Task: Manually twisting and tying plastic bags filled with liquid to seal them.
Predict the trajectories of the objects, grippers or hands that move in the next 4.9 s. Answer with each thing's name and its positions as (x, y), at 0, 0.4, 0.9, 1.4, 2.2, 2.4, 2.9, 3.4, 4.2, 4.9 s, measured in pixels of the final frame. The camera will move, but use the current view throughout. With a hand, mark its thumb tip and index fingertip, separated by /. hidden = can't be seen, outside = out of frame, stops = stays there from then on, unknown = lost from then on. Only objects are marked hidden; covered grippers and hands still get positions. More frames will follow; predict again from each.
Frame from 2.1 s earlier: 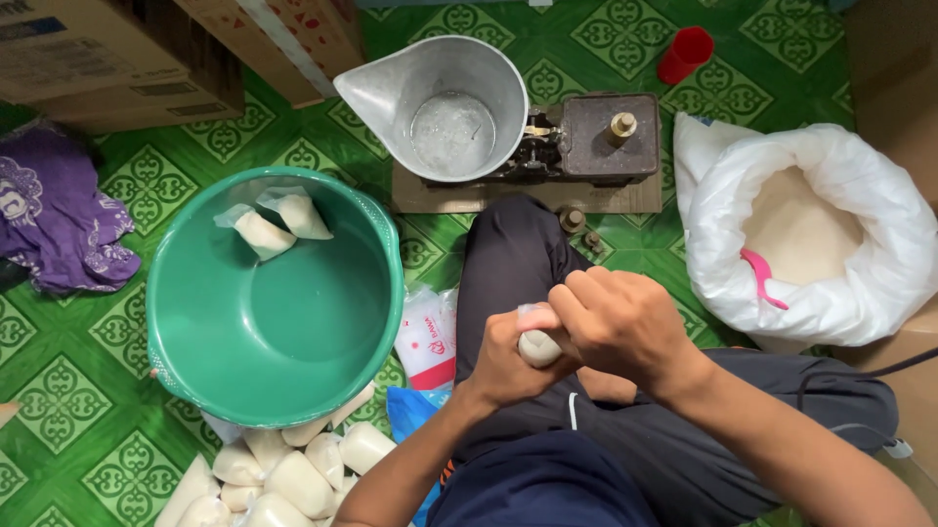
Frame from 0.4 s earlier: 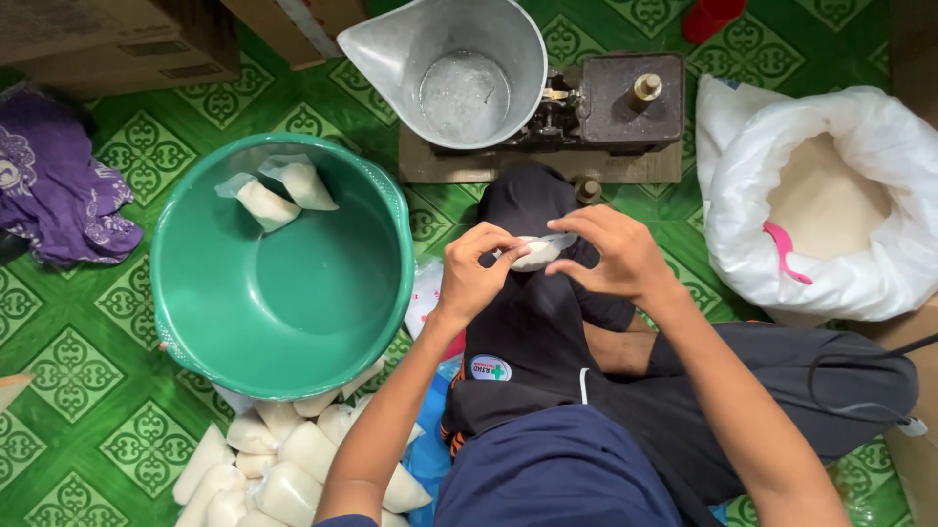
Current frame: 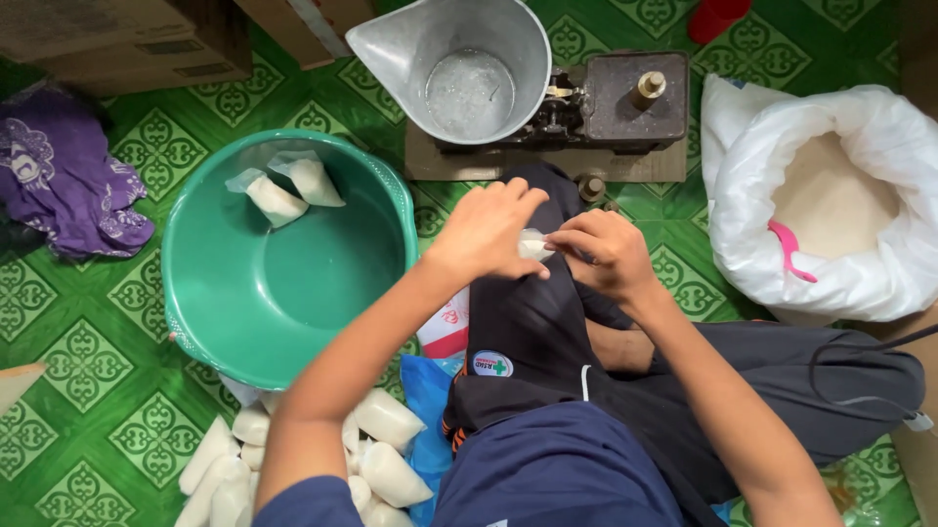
small plastic bag with white filling: (533, 246) (542, 258) (548, 257) (533, 239) (540, 273) (545, 278) (552, 292) (544, 295) (545, 288) (607, 242)
left hand: (536, 271)/(535, 200) (540, 273)/(527, 227) (533, 266)/(523, 237) (525, 258)/(517, 247) (516, 274)/(514, 264) (519, 275)/(518, 267) (522, 294)/(521, 287) (528, 294)/(515, 303) (542, 285)/(545, 312) (603, 242)/(575, 251)
right hand: (554, 237)/(554, 242) (551, 238)/(557, 244) (558, 275)/(562, 231) (552, 265)/(557, 248) (555, 270)/(563, 255) (568, 271)/(570, 263) (578, 293)/(587, 287) (557, 293)/(577, 309) (554, 287)/(562, 306) (609, 262)/(605, 265)

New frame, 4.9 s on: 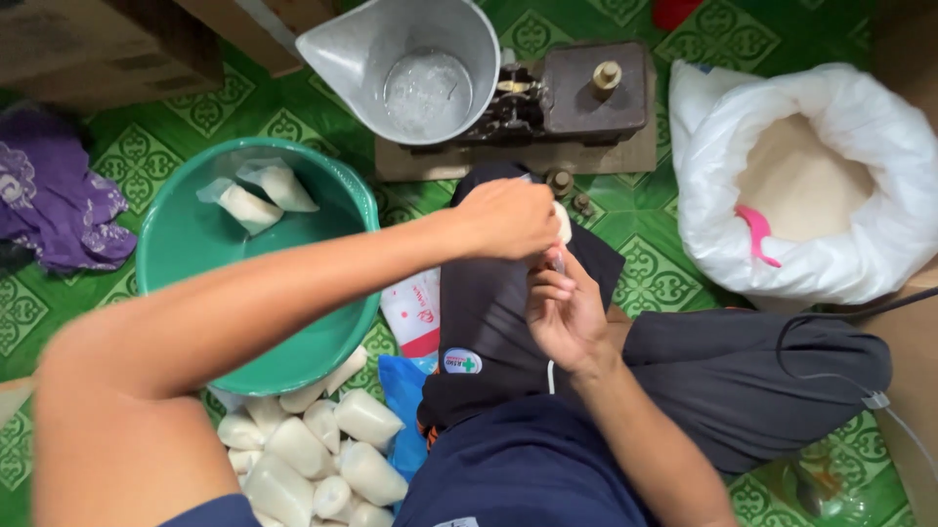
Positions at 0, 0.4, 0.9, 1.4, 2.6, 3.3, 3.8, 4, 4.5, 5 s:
small plastic bag with white filling: (560, 227) (592, 289) (682, 460) (511, 379) (596, 148) (511, 237) (490, 232) (488, 230) (486, 225) (481, 226)
left hand: (554, 228)/(532, 238) (774, 309)/(749, 301) (577, 479)/(564, 447) (485, 375)/(448, 360) (602, 235)/(578, 236) (502, 245)/(481, 248) (471, 216)/(480, 241) (478, 222)/(487, 235) (482, 214)/(470, 194) (487, 220)/(477, 215)
right hand: (563, 247)/(557, 250) (692, 331)/(707, 317) (582, 375)/(598, 385) (509, 336)/(537, 335) (593, 245)/(589, 291) (527, 243)/(552, 251) (511, 216)/(513, 241) (503, 217)/(496, 234) (500, 217)/(515, 199) (494, 217)/(486, 208)

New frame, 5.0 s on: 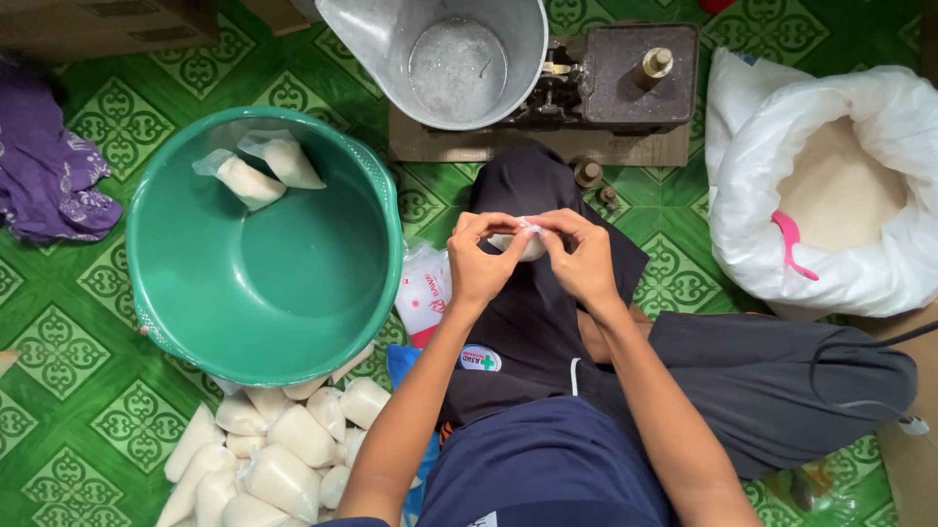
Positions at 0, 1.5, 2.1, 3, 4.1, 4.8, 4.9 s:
left hand: (529, 236)/(519, 231) (520, 235)/(513, 216) (507, 222)/(503, 226) (517, 231)/(510, 230) (524, 232)/(518, 237) (531, 234)/(520, 200) (530, 234)/(518, 200)
right hand: (535, 233)/(528, 222) (521, 233)/(533, 239) (523, 231)/(536, 240) (521, 237)/(530, 239) (527, 230)/(528, 234) stops

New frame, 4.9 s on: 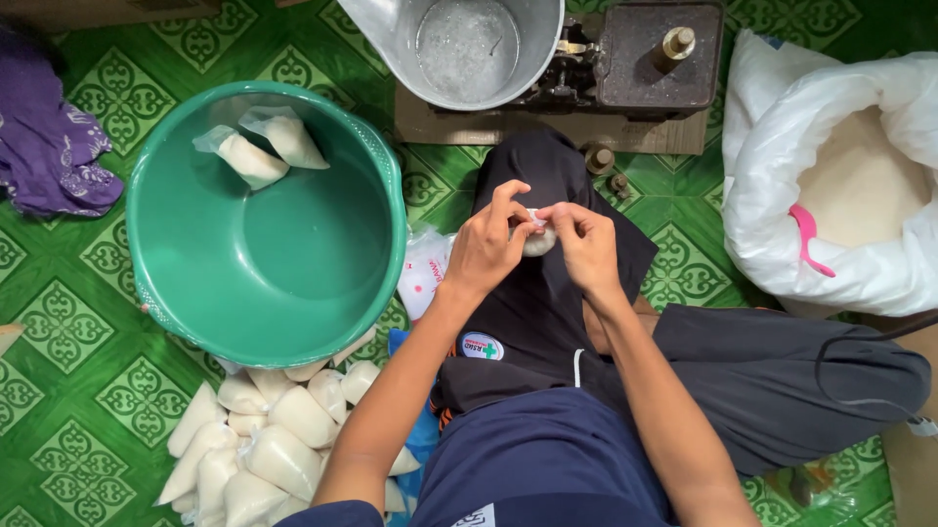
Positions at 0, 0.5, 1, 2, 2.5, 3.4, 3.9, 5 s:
small plastic bag with white filling: (538, 236) (532, 235) (525, 224) (526, 223) (524, 221) (397, 339) (181, 426) (211, 430)
left hand: (537, 224)/(527, 188) (528, 223)/(522, 178) (524, 224)/(513, 191) (526, 214)/(519, 217) (524, 211)/(515, 193) (395, 358)/(379, 319) (207, 430)/(163, 424) (237, 157)/(238, 152)
right hand: (546, 217)/(539, 219) (543, 219)/(535, 224) (532, 223)/(536, 227) (531, 216)/(538, 224) (533, 231)/(544, 238) (439, 252)/(440, 249) (423, 265)/(429, 250) (554, 269)/(550, 261)

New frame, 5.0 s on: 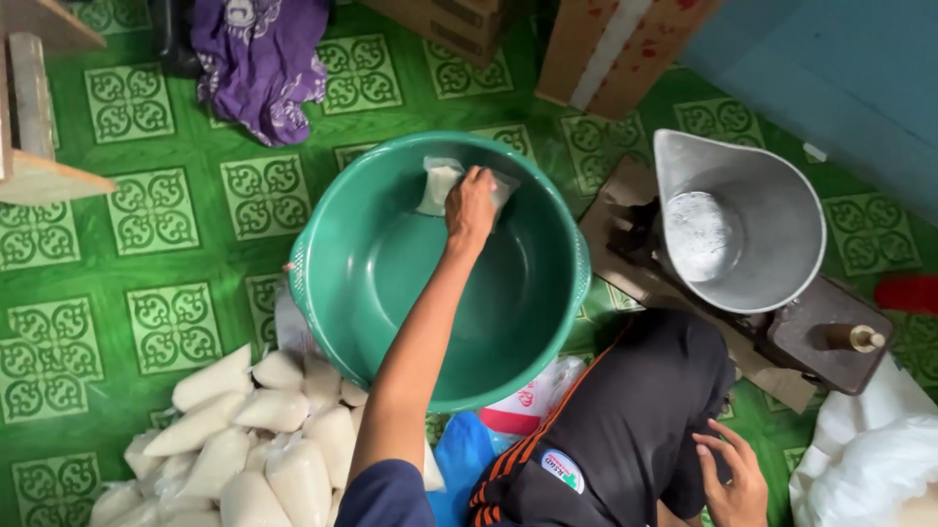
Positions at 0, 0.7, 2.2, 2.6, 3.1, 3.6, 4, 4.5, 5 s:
small plastic bag with white filling: (492, 193) (611, 306) (767, 513) (738, 507) outside outside outside (756, 500) (736, 519)
left hand: (485, 189)/(490, 186) (640, 330)/(639, 341) outside outside outside outside outside outside outside
right hand: (698, 451)/(696, 442) (705, 396)/(708, 370) outside outside outside outside outside outside/(861, 515) outside/(906, 511)

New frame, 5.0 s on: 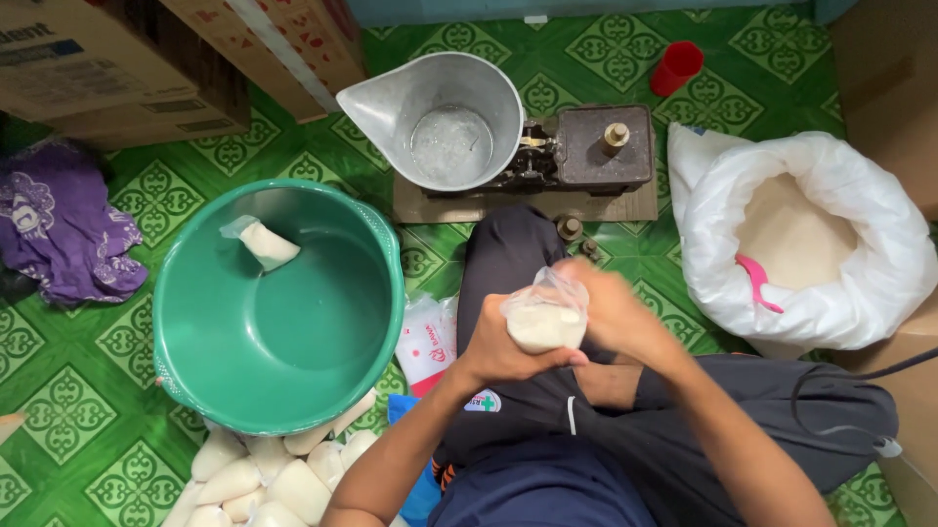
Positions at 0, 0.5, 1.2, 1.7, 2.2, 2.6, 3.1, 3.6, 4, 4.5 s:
small plastic bag with white filling: (545, 321) (542, 337) (516, 355) (508, 281) (512, 281) (522, 287) (525, 288) (518, 270) (527, 313) (536, 332)
left hand: (583, 365)/(569, 324) (589, 354)/(561, 339) (558, 371)/(540, 344) (495, 273)/(499, 272) (509, 281)/(507, 264) (510, 297)/(506, 260) (502, 304)/(494, 289) (504, 285)/(497, 286) (500, 319)/(499, 305) (504, 339)/(502, 326)
right hand: (598, 242)/(581, 230) (541, 292)/(577, 299) (526, 327)/(568, 328) (501, 263)/(526, 263) (533, 275)/(533, 274) (532, 277)/(533, 282) (532, 307)/(528, 254) (531, 283)/(540, 284) (550, 311)/(553, 300) (565, 332)/(564, 327)

